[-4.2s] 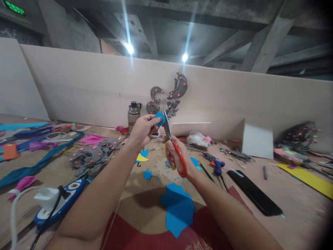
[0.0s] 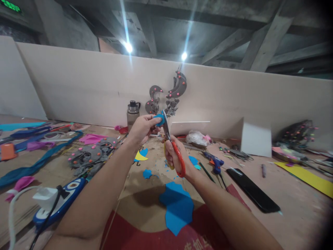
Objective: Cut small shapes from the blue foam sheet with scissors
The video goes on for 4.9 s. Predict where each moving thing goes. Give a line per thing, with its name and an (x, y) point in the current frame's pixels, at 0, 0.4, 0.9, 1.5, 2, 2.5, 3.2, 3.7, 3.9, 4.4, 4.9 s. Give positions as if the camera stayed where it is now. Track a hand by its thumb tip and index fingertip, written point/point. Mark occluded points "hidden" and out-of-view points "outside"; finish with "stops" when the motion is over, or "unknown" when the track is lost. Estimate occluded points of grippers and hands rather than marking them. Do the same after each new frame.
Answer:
scissors with red and yellow handles: (170, 140) (170, 140) (169, 140) (169, 141) (169, 141) (169, 141) (168, 155) stops
small blue foam piece: (159, 120) (160, 121) (159, 120) (157, 119) (157, 120) (159, 122) (159, 131) (149, 153) (150, 155) (151, 159) (148, 152)
left hand: (164, 119)/(159, 122) (165, 120)/(159, 123) (164, 118)/(159, 121) (162, 118)/(157, 120) (161, 119)/(157, 121) (165, 119)/(159, 124) (162, 131)/(159, 132) (151, 155)/(154, 151) (149, 156)/(155, 153) (157, 164)/(156, 155) (156, 155)/(153, 149)
right hand: (165, 141)/(166, 146) (165, 141)/(166, 146) (165, 140)/(165, 145) (165, 141)/(164, 146) (164, 141)/(164, 146) (164, 140)/(164, 146) (165, 147)/(162, 154) (163, 149)/(163, 152) unknown

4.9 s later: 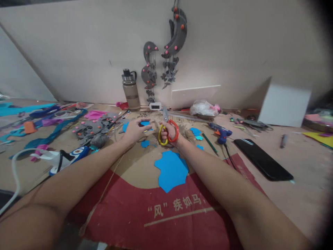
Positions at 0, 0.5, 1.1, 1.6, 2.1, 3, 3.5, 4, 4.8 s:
scissors with red and yellow handles: (167, 126) (173, 121) (169, 115) (166, 117) (163, 116) stops
small blue foam piece: (145, 124) (148, 118) (156, 92) (155, 97) (156, 99) (155, 96) stops
left hand: (153, 126)/(150, 121) (155, 121)/(154, 114) (159, 94)/(155, 94) (157, 96)/(154, 98) (157, 95)/(153, 99) (156, 96)/(153, 96) (157, 97)/(153, 98) (157, 97)/(151, 99) (157, 97)/(151, 99)
right hand: (160, 120)/(161, 125) (166, 115)/(167, 119) (160, 114)/(166, 113) (159, 121)/(163, 115) (158, 115)/(158, 118) (162, 111)/(161, 115) (160, 112)/(159, 115) stops

